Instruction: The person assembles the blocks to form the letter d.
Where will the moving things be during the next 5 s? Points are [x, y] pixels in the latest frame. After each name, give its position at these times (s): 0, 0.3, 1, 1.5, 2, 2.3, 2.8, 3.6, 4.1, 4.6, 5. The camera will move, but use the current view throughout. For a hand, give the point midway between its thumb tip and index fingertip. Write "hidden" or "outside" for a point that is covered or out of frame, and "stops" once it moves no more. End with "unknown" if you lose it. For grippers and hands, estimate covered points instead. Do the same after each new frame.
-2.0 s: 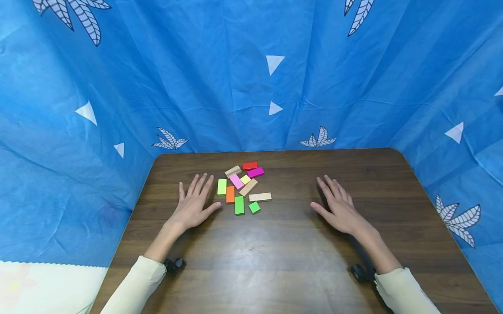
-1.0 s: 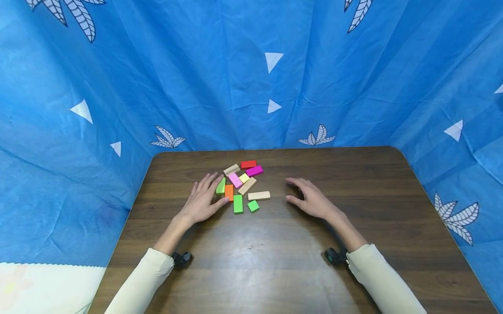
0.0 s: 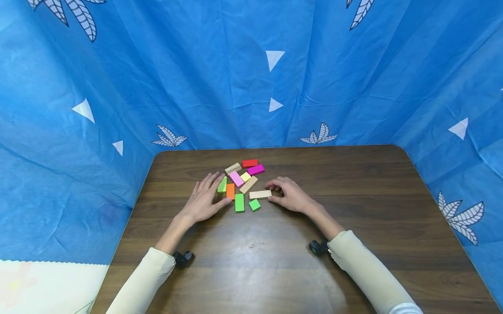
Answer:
pale wooden block: [260, 194] [260, 194] [262, 194] [265, 194] [268, 193] [271, 194] [280, 194] [292, 195] stops
left hand: [225, 187] [223, 184] [230, 189] [238, 191] [243, 190] [243, 188] [246, 188] [247, 187] [247, 186] [247, 186] [251, 186]
right hand: [266, 194] [265, 195] [267, 196] [270, 196] [273, 196] [276, 196] [285, 197] [298, 199] [299, 204] [295, 202] [294, 201]

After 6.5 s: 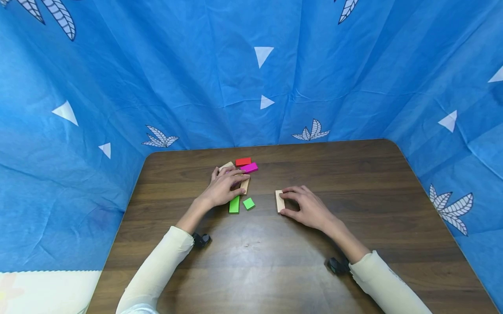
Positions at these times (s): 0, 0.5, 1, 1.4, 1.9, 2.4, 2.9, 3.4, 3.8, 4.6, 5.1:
tan wooden block: [244, 185] [245, 185] [245, 185] [246, 185] [246, 185] [246, 184] [250, 181] [254, 182] [259, 181] [269, 180] [276, 180]
left hand: [246, 184] [247, 184] [247, 184] [246, 185] [248, 186] [248, 184] [251, 181] [255, 182] [261, 181] [272, 180] [277, 179]

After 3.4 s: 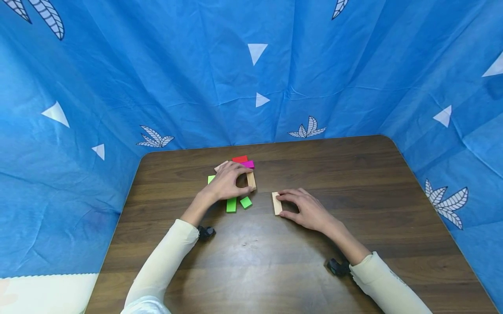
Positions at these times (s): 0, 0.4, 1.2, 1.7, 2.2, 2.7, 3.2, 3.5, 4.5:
tan wooden block: [251, 181] [256, 180] [266, 178] [273, 178] [274, 180] [274, 180] [275, 181] hidden hidden
left hand: [252, 180] [257, 180] [268, 178] [274, 178] stops

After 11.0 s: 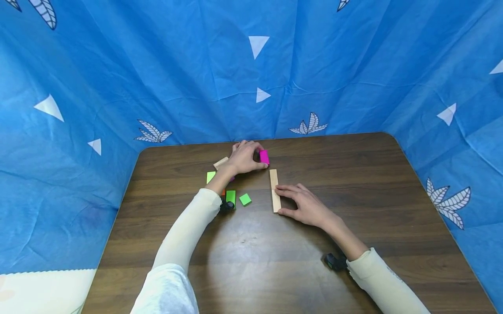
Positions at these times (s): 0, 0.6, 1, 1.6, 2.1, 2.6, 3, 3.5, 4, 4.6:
magenta block: [264, 158] [270, 159] [271, 160] [272, 161] [272, 162] stops
left hand: [264, 157] [272, 158] [271, 156] [273, 159] [273, 160] [273, 162] [273, 164] [273, 164] [256, 152] [237, 150]

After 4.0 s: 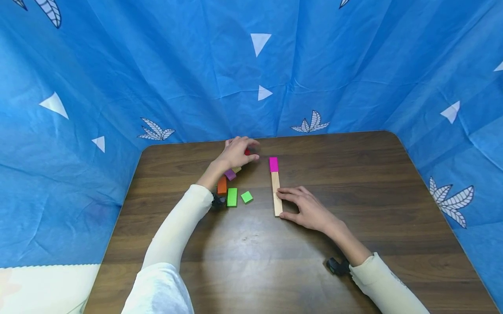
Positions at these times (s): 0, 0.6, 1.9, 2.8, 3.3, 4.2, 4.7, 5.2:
red block: [247, 152] [243, 153] [243, 153] [244, 153] [245, 153] [261, 149] [266, 148] [271, 147]
left hand: [258, 151] [238, 148] [242, 152] [244, 154] [246, 154] [261, 150] [266, 148] [271, 147]

